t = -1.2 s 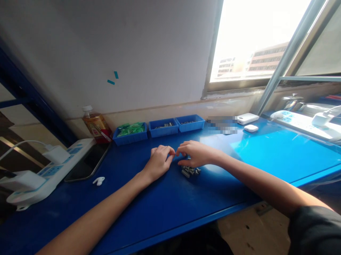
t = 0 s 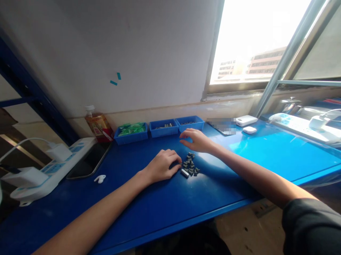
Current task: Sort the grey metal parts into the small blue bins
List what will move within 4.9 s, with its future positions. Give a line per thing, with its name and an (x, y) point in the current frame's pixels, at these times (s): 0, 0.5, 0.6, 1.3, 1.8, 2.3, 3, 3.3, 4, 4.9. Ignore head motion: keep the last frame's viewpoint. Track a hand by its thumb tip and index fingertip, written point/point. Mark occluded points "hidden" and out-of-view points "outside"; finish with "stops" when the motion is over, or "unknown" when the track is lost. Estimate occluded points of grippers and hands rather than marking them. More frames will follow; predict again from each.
pile of short grey metal parts: (190, 166) (190, 166) (190, 166) (190, 166) (193, 165) (181, 155) (177, 152) (176, 153) (170, 157) (170, 157)
left hand: (180, 166)/(182, 164) (172, 154)/(174, 154) (176, 160)/(180, 158) (173, 149)/(175, 149) (203, 178)/(201, 151) (181, 161)/(186, 155) (175, 155)/(177, 152) (173, 152)/(175, 151) (172, 151)/(172, 154) (172, 152)/(176, 152)
right hand: (181, 141)/(180, 139) (178, 159)/(177, 159) (178, 154)/(178, 155) (176, 155)/(174, 153) (170, 127)/(171, 122) (183, 149)/(181, 148) (181, 153)/(177, 152) (180, 156)/(179, 156) (180, 151)/(179, 149) (180, 149)/(180, 150)

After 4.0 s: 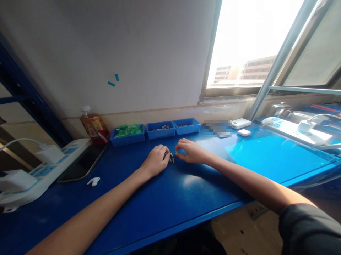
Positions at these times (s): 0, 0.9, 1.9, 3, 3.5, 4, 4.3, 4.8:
left hand: (169, 154)/(170, 156) (169, 154)/(173, 154) (161, 153)/(163, 152) (161, 148)/(162, 148) (160, 152)/(161, 153) (157, 156)/(159, 154) (160, 159)/(161, 157) (160, 156)/(161, 157)
right hand: (177, 154)/(176, 152) (177, 152)/(177, 152) (182, 127)/(183, 121) (161, 153)/(160, 152) (172, 133)/(173, 131) (166, 153)/(162, 155) (170, 149)/(167, 150) (174, 128)/(174, 124)

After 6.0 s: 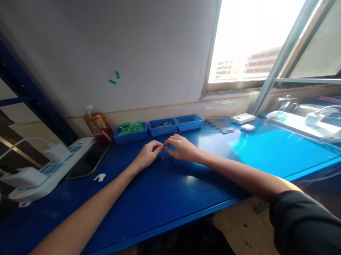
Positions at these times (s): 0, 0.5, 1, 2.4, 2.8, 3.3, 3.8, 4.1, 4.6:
left hand: (165, 147)/(165, 148) (163, 156)/(162, 157) (168, 147)/(162, 144) (168, 151)/(167, 152) (171, 151)/(171, 153) (174, 161)/(177, 159) (171, 148)/(166, 145) (174, 158)/(179, 154) (170, 156)/(173, 154)
right hand: (166, 153)/(165, 148) (180, 120)/(182, 115) (168, 149)/(167, 146) (175, 130)/(174, 125) (171, 154)/(173, 153) (180, 125)/(183, 122) (170, 153)/(171, 151) (180, 123)/(183, 118) (185, 150)/(183, 153)

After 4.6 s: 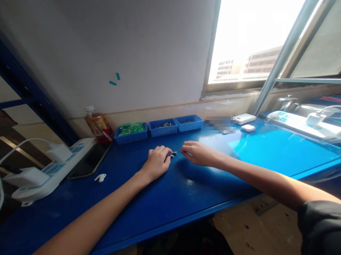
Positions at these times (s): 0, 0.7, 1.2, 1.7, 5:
left hand: (169, 156)/(172, 154) (169, 150)/(171, 146) (170, 156)/(171, 156) (115, 168)/(109, 166) (167, 164)/(168, 162)
right hand: (184, 150)/(182, 153) (173, 138)/(171, 138) (176, 158)/(173, 158) (183, 126)/(183, 120) unknown

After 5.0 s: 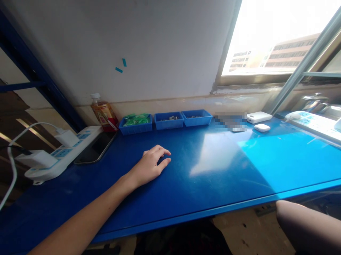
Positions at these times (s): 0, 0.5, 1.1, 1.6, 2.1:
small blue bin: (169, 120) (169, 120) (169, 120) (169, 120) (171, 133)
pile of long grey metal parts: (170, 118) (170, 118) (170, 118) (170, 118) (172, 132)
left hand: (170, 159)/(172, 156) (170, 159)/(172, 158) (163, 149)/(163, 147) (169, 129)/(166, 120) (164, 140)/(161, 136)

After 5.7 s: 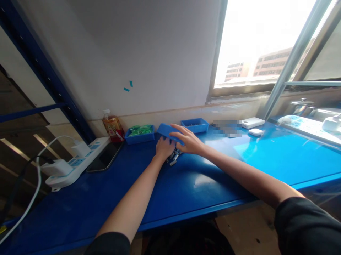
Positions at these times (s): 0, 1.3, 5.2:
small blue bin: (194, 125) (199, 129) (193, 137)
left hand: (175, 140)/(173, 138) (171, 149)/(169, 143) (172, 151)/(171, 147)
right hand: (179, 143)/(168, 135) (207, 129)/(210, 127) (160, 142)/(161, 136)

